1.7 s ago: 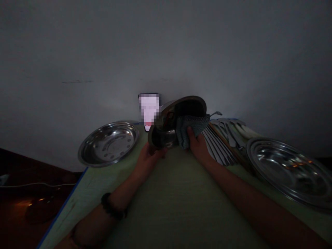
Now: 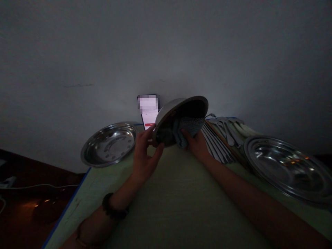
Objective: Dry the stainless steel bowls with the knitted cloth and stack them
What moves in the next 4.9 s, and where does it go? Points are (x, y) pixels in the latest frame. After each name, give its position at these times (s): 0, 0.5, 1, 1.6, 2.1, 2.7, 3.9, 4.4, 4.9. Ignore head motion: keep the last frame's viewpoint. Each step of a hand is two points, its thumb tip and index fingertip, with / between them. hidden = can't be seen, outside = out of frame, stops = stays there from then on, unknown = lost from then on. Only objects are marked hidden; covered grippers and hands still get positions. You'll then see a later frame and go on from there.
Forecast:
stainless steel bowl with label: (178, 120) (179, 113) (185, 169) (182, 162) (179, 125) (180, 142) (191, 171) (183, 170) (182, 139)
blue-green knitted cloth: (187, 129) (212, 105) (188, 130) (196, 122) (208, 116) (206, 123) (203, 132) (198, 136) (211, 121)
left hand: (162, 145)/(155, 129) (160, 109)/(158, 101) (168, 141)/(171, 147) (167, 127)/(162, 134) (160, 119)/(156, 119) (171, 115)/(162, 122) (185, 131)/(180, 135) (178, 129)/(168, 138) (169, 109)/(159, 123)
right hand: (183, 129)/(184, 130) (205, 108)/(209, 104) (205, 133)/(188, 122) (192, 120)/(199, 126) (205, 111)/(207, 115) (205, 118)/(209, 121) (189, 126)/(196, 105) (189, 132)/(184, 125) (203, 106)/(203, 115)

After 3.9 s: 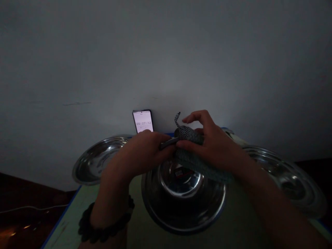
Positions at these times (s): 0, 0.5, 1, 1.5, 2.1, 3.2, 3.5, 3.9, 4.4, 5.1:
stainless steel bowl with label: (183, 185) (176, 185) (175, 154) (176, 156) (175, 110) (171, 155) (166, 154) (169, 119) (172, 113) (170, 150)
blue-green knitted cloth: (193, 147) (190, 150) (200, 136) (191, 139) (195, 125) (194, 136) (192, 138) (190, 131) (192, 130) (195, 134)
left hand: (176, 146)/(173, 149) (171, 144)/(162, 152) (161, 127)/(152, 139) (163, 137)/(155, 149) (152, 113)/(152, 112) (173, 132)/(174, 137) (164, 130)/(169, 131) (156, 106)/(153, 90) (158, 113)/(155, 91) (170, 125)/(175, 115)
right hand: (180, 142)/(186, 122) (181, 146)/(177, 139) (191, 123)/(193, 130) (187, 133)/(182, 129) (195, 120)/(192, 120) (184, 131)/(190, 133) (183, 130)/(184, 130) (194, 119)/(186, 120) (193, 120)/(189, 119) (188, 126)/(191, 126)

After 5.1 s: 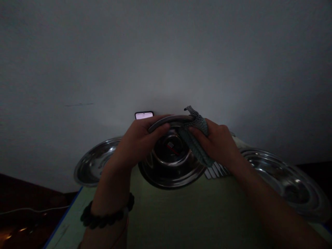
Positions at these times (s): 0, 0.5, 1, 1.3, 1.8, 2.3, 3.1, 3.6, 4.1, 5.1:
stainless steel bowl with label: (172, 152) (167, 110) (163, 132) (164, 142) (168, 142) (179, 125) (177, 151) (171, 117) (170, 125) (162, 132)
blue-green knitted cloth: (197, 136) (187, 137) (195, 142) (196, 140) (196, 135) (192, 138) (201, 136) (193, 134) (197, 136) (204, 124)
left hand: (172, 127)/(177, 118) (144, 104)/(138, 94) (149, 123)/(151, 109) (153, 121)/(161, 116) (156, 118)/(164, 111) (168, 117)/(164, 103) (170, 125)/(175, 119) (152, 111)/(144, 101) (156, 113)/(161, 113) (150, 122)/(149, 114)
right hand: (190, 128)/(193, 129) (188, 126)/(186, 135) (190, 133)/(187, 137) (190, 130)/(191, 135) (193, 124)/(191, 132) (192, 126)/(187, 129) (194, 129)/(192, 133) (195, 123)/(190, 127) (193, 127)/(189, 132) (213, 117)/(210, 111)

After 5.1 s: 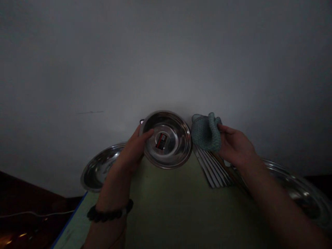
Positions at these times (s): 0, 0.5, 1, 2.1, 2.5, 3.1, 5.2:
stainless steel bowl with label: (165, 139) (154, 137) (176, 149) (191, 150) (185, 144) (174, 133) (175, 130)
blue-green knitted cloth: (206, 132) (209, 130) (214, 127) (189, 144) (188, 138) (187, 143) (188, 135)
left hand: (155, 130)/(154, 122) (150, 128)/(147, 121) (165, 129)/(168, 126) (175, 133)/(180, 133) unknown

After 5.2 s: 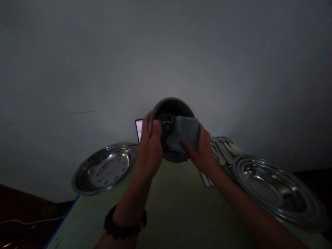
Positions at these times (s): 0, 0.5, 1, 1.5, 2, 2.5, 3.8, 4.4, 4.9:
stainless steel bowl with label: (171, 129) (192, 161) (189, 179) (171, 157) (177, 171) (177, 188) (175, 149) (175, 153) (172, 152)
blue-green knitted cloth: (184, 134) (198, 138) (185, 153) (186, 150) (184, 148) (176, 158) (191, 135) (185, 142) (185, 142)
right hand: (184, 140)/(195, 124) (199, 143)/(198, 135) (182, 148)/(182, 135) (186, 143)/(191, 140) (192, 149)/(187, 147) (180, 156)/(181, 152) (193, 140)/(187, 132) (190, 147)/(179, 134) (188, 144)/(184, 135)

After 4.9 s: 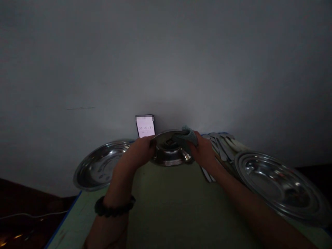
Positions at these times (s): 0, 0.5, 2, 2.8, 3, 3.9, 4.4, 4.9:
left hand: (157, 144)/(161, 144) (162, 149)/(162, 143) (158, 150)/(161, 143) (158, 149)/(161, 142) (157, 148)/(162, 140) (158, 147)/(163, 137) (158, 146)/(163, 136) (166, 152)/(169, 144)
right hand: (189, 140)/(185, 131) (190, 145)/(175, 132) (190, 143)/(180, 131) (191, 143)/(179, 130) stops

